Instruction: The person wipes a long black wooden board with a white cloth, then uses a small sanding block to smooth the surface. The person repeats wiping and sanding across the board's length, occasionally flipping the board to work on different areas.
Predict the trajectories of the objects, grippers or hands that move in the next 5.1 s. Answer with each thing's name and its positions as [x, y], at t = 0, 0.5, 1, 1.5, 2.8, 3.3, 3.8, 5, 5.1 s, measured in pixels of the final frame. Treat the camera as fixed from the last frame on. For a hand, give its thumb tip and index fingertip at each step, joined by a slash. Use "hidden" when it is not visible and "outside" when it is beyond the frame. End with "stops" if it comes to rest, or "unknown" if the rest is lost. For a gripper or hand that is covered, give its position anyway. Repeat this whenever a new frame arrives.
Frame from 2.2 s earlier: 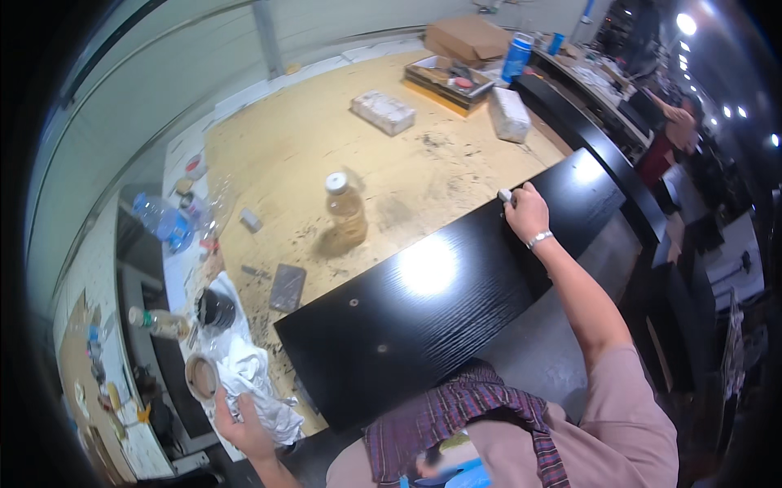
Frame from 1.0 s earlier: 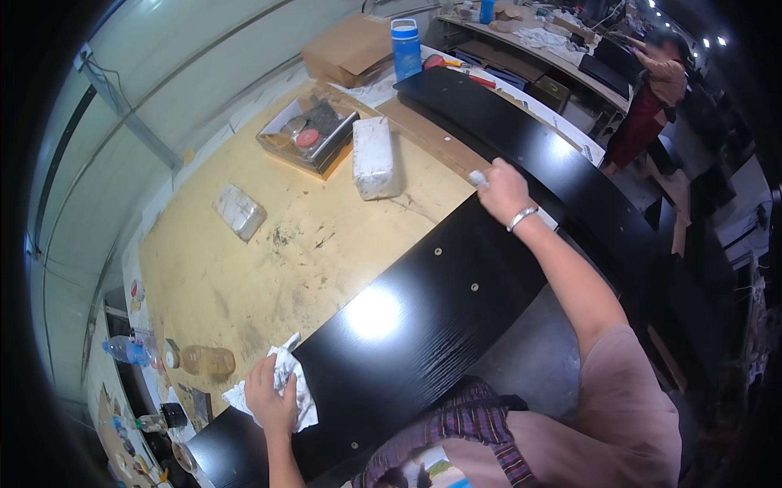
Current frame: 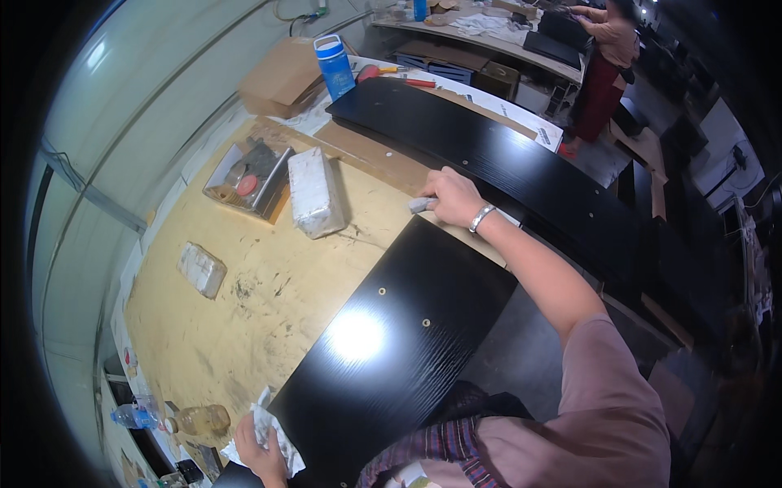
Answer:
white cloth: [269, 442] [268, 439] [267, 439] [266, 428] [295, 453] [308, 456] stops
small gray sanding block with black face: [422, 204] [422, 207] [417, 211] [419, 203] outside outside outside [190, 471] [190, 470]
left hand: [270, 433]/[252, 417] [268, 435]/[250, 418] [267, 434]/[250, 419] [269, 425]/[247, 413] outside outside outside [190, 478]/[190, 477] [191, 476]/[191, 474]
right hand: [425, 207]/[419, 202] [425, 208]/[421, 203] [425, 212]/[424, 204] [420, 211]/[419, 202] outside [297, 448]/[273, 433] outside [191, 474]/[195, 472] [191, 472]/[195, 471]

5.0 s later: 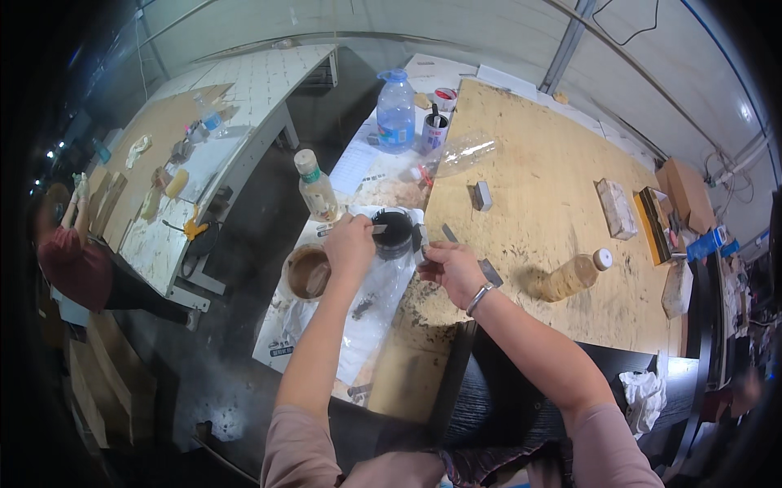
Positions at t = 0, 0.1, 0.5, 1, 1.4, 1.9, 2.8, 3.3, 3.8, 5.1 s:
white cloth: [644, 398] [644, 398] [644, 398] [644, 398] [644, 398] [644, 398] [644, 398] [644, 398] [647, 394] [461, 415]
small gray sanding block with black face: [422, 242] [422, 241] [420, 244] [412, 243] [411, 244] [415, 243] [508, 286] [616, 356] [663, 393] [596, 331]
thin metal blade spatula: [376, 229] [387, 232] [372, 231] [372, 237] [378, 237] [395, 243] [388, 227] hidden hidden hidden
left hand: [371, 230]/[370, 228] [375, 231]/[375, 229] [359, 234]/[360, 236] [364, 244]/[366, 245] [368, 248]/[371, 248] [379, 252]/[382, 252] [365, 229]/[353, 230] [456, 250]/[452, 239] [636, 390]/[650, 366] [439, 423]/[430, 414]
right hand: [426, 248]/[421, 249] [426, 246]/[420, 248] [424, 235]/[415, 240] [422, 233]/[413, 240] [421, 235]/[411, 243] [428, 239]/[417, 247] [525, 292]/[504, 286] [625, 365]/[615, 351] [669, 400]/[659, 385] [598, 344]/[603, 331]

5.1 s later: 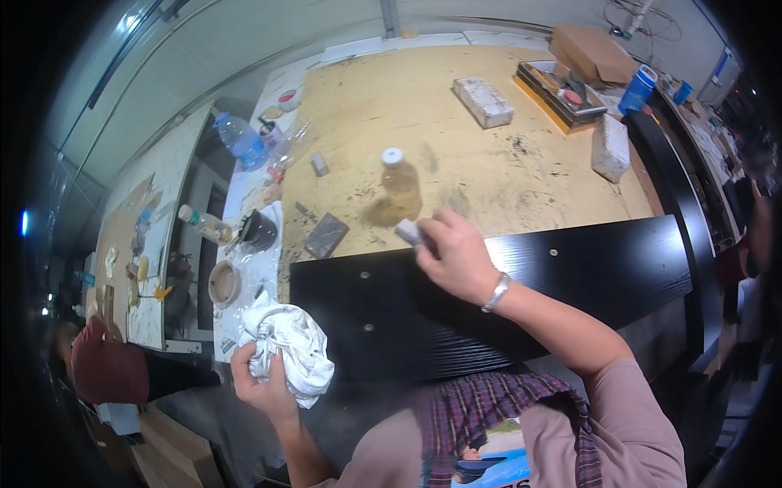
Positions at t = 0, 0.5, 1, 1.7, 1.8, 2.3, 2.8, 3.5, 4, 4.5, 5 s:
white cloth: [288, 346] [266, 345] [272, 327] [306, 312] [320, 308] [460, 303] [590, 271] [644, 228] [613, 234] [494, 271] [447, 258]
small gray sanding block with black face: [409, 232] [299, 255] [403, 243] [548, 227] [534, 226] [624, 219] [676, 215] [673, 223] [670, 220] [679, 226] [683, 225]
left hand: [274, 355]/[253, 346] [255, 353]/[236, 343] [260, 333]/[242, 321] [289, 317]/[274, 300] [303, 315]/[286, 299] [435, 314]/[423, 295] [575, 278]/[574, 254] [646, 233]/[652, 227] [619, 230]/[622, 221] [501, 250]/[497, 240] [431, 227]/[428, 220]
right hand: [422, 244]/[421, 228] [308, 273]/[312, 264] [406, 253]/[414, 250] [547, 231]/[556, 238] [533, 233]/[540, 237] [624, 223]/[626, 224] [676, 218]/[675, 221] [674, 225]/[670, 227] [671, 222]/[668, 225] [679, 228]/[676, 230] [686, 224]/[684, 226]

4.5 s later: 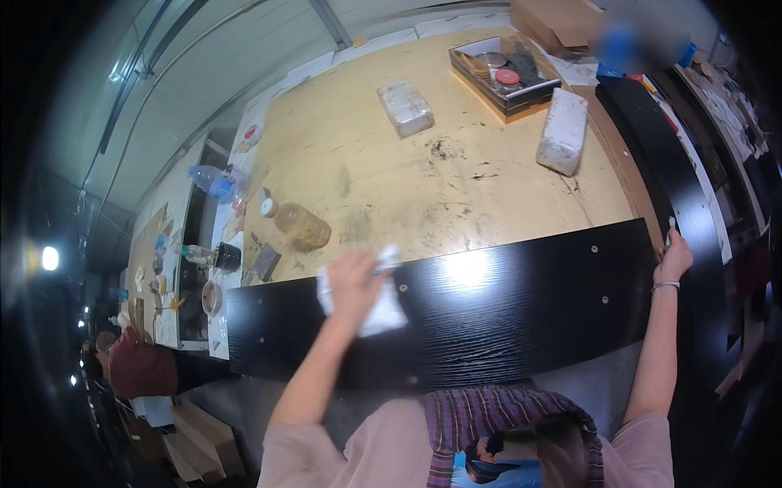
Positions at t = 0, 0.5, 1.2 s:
white cloth: [364, 296] [320, 283] [468, 274]
small gray sanding block with black face: [672, 226] [673, 226] [642, 224]
left hand: [385, 273]/[376, 265] [312, 256]/[311, 249] [498, 260]/[498, 249]
right hand: [672, 228]/[669, 231] [676, 225]/[675, 227] [640, 226]/[639, 218]

